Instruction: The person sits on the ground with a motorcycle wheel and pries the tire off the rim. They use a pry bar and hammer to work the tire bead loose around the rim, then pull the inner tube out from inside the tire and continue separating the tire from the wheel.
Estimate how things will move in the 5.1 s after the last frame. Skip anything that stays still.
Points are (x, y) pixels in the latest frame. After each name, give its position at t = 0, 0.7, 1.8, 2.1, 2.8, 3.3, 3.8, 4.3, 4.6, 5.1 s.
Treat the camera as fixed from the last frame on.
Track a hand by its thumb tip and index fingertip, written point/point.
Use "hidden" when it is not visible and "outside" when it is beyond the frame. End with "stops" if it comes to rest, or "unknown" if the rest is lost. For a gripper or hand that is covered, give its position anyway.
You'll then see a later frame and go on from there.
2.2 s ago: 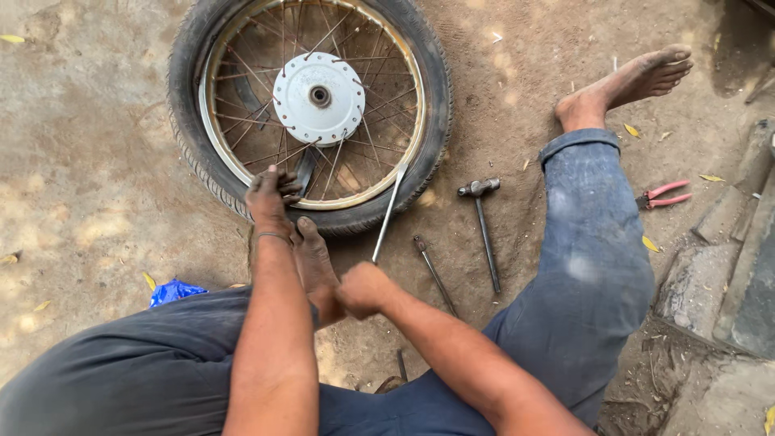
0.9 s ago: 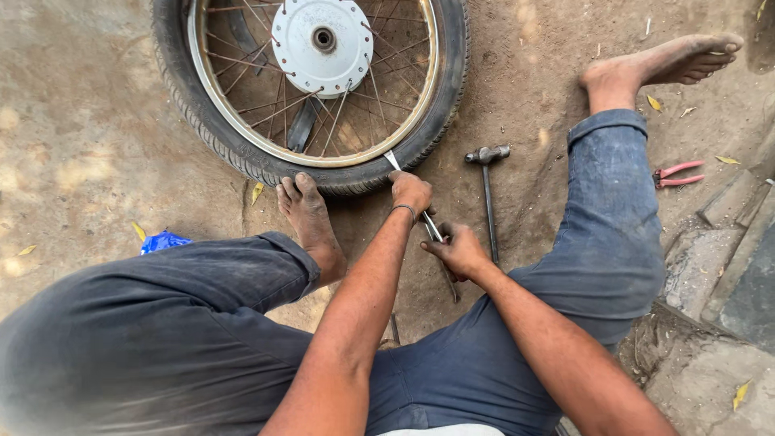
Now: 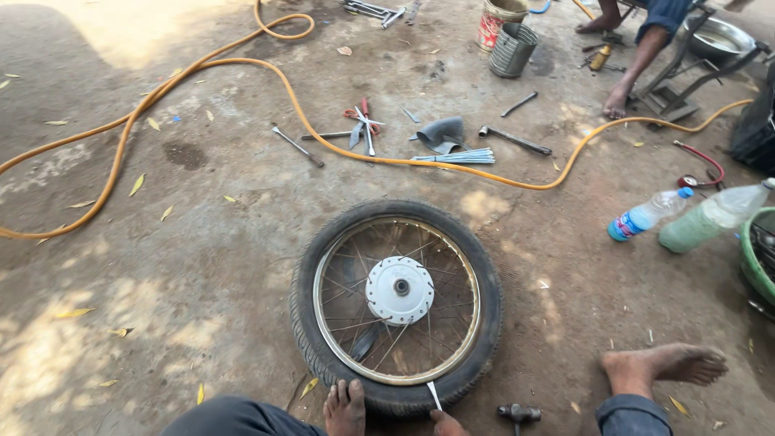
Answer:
spoked motorcycle wheel with tire: (397, 300) (398, 295) (442, 297) (440, 296) (440, 296) (440, 296) (446, 303) (445, 303) stops
steel pry bar with red handle: (437, 402) (471, 421) (480, 413) outside outside outside (426, 344) (492, 423) (497, 423) outside
left hand: (364, 382)/(356, 362) (374, 360)/(363, 343) (435, 352)/(433, 360) (506, 420)/(496, 427) outside (492, 420)/(496, 425) (420, 337)/(423, 348) (399, 308)/(400, 306) (416, 324)/(410, 307) (414, 327)/(399, 321)
right hand: (640, 307)/(697, 363) (503, 435)/outside outside outside outside outside (405, 292)/(416, 305) (423, 401)/(441, 402) (471, 424)/outside (450, 417)/outside

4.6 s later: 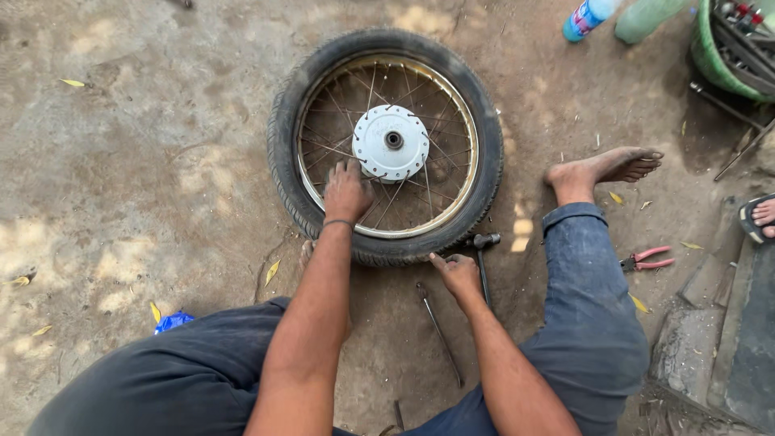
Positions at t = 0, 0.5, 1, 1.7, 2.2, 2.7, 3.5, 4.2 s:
steel pry bar with red handle: (458, 249) (416, 298) (508, 234) (472, 265) (468, 270) (466, 265) (466, 268) (385, 254)
left hand: (363, 181)/(352, 164) (363, 184)/(345, 182) (372, 232)/(361, 216) (505, 288)/(503, 279) (511, 297)/(505, 296) (513, 296)/(504, 295) (467, 257)/(464, 259) (399, 248)/(404, 242)
right hand: (435, 257)/(450, 265) (415, 256)/(421, 273) (539, 196)/(532, 192) (524, 287)/(526, 291) (515, 271)/(508, 286) (512, 267)/(501, 287) (483, 279)/(487, 285) (330, 277)/(342, 271)

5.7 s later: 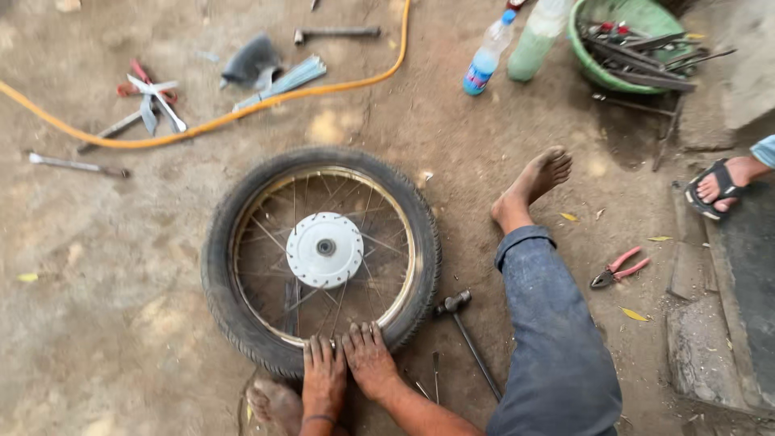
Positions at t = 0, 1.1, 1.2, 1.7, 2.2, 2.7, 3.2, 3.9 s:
spoked motorcycle wheel with tire: (322, 258) (322, 259) (315, 262) (292, 295) (355, 287) (369, 276) (366, 234) (358, 201)
left hand: (339, 361)/(336, 338) (240, 321)/(253, 325) (227, 306)/(237, 317) (239, 283)/(162, 254) (339, 302)/(300, 208) (295, 227)/(273, 228) (291, 133)/(268, 151) (276, 182)/(227, 122)
right hand: (350, 356)/(345, 333) (361, 375)/(349, 335) (348, 380)/(339, 335) (293, 429)/(296, 375) (436, 150)/(463, 124) (428, 159)/(449, 150) (409, 172)/(424, 167) (295, 147)/(281, 141)

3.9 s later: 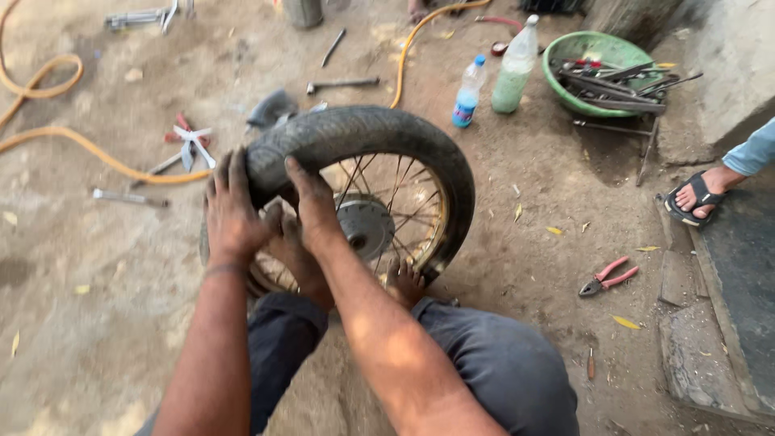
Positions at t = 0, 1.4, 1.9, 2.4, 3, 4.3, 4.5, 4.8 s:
spoked motorcycle wheel with tire: (345, 212) (342, 213) (334, 207) (330, 227) (291, 278) (274, 254) (271, 269) (274, 297)
black rubber inner tube: hidden (293, 214) (312, 191) (374, 259) (345, 302) (360, 303) (364, 317) (367, 318)
left hand: (274, 193)/(238, 148) (265, 210)/(230, 175) (244, 196)/(227, 164) (245, 214)/(221, 178) (237, 289)/(156, 263) (223, 236)/(158, 201) (211, 272)/(150, 223) (193, 324)/(157, 264)
right hand: (290, 167)/(282, 165) (291, 216)/(289, 221) (303, 210)/(306, 200) (369, 294)/(365, 277) (330, 216)/(337, 210) (348, 316)/(365, 304) (355, 278)/(363, 274) (409, 236)/(410, 240)

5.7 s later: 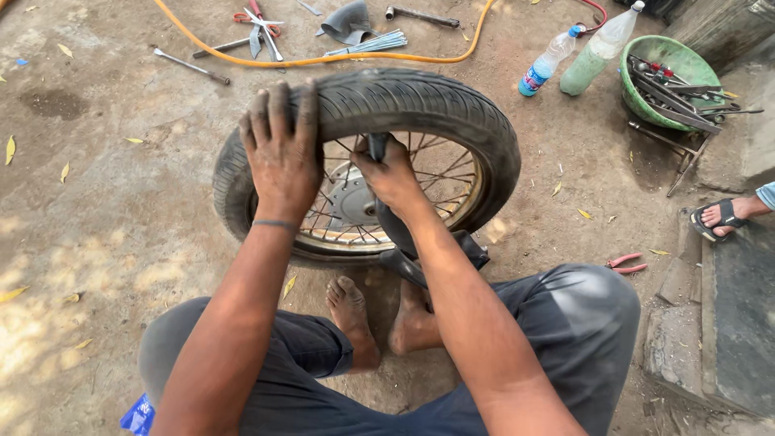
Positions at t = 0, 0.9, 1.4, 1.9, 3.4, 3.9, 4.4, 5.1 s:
spoked motorcycle wheel with tire: (367, 172) (305, 159) (348, 173) (361, 194) (358, 169) (365, 191) (346, 181) (328, 171)
black rubber inner tube: (406, 236) (433, 250) (368, 262) (366, 246) (384, 257) (386, 249) (389, 246) (370, 272)
left hand: (315, 132)/(306, 76) (247, 113)/(196, 74) (250, 115)/(231, 105) (217, 156)/(222, 155) (279, 151)/(241, 109) (363, 160)/(316, 97) (326, 146)/(270, 104) (293, 114)/(230, 96)
right hand: (353, 157)/(359, 156) (424, 306)/(433, 306) (421, 238)/(438, 217) (431, 167)/(435, 171) (365, 250)/(374, 246) (383, 246)/(398, 228) (429, 200)/(440, 208) (423, 232)/(443, 221)

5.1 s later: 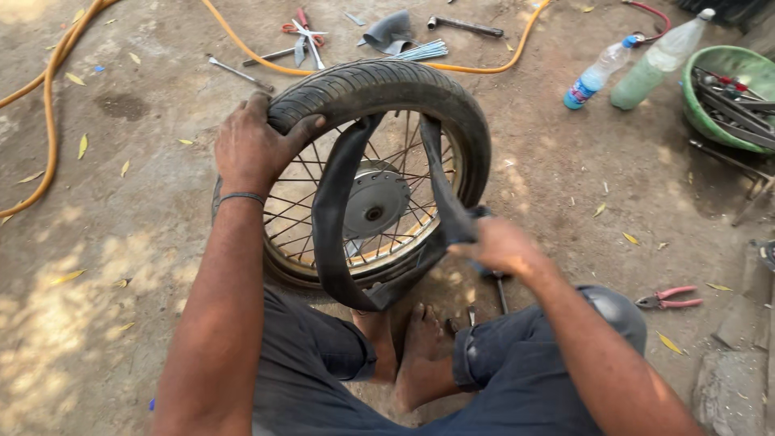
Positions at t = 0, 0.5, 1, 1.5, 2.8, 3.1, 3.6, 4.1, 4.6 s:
spoked motorcycle wheel with tire: (357, 182) (382, 188) (432, 175) (481, 245) (472, 255) (472, 253) (468, 254) (434, 218) (435, 225)
black rubber inner tube: (394, 285) (380, 257) (399, 251) (451, 292) (526, 243) (524, 242) (496, 228) (520, 246) hidden
left hand: (326, 125)/(268, 106) (352, 147)/(309, 115) (345, 152)/(332, 143) (454, 216)/(445, 227) (550, 279)/(556, 287) (549, 277)/(558, 285) (531, 242)/(516, 251) (442, 158)/(453, 190) (436, 205)/(444, 217)
right hand: (451, 248)/(473, 237) (494, 132)/(444, 172) (552, 147)/(481, 158) (615, 182)/(560, 193) (623, 246)/(602, 247) (616, 236)/(602, 239) (621, 216)/(581, 194) (467, 232)/(443, 230) (464, 214)/(449, 211)

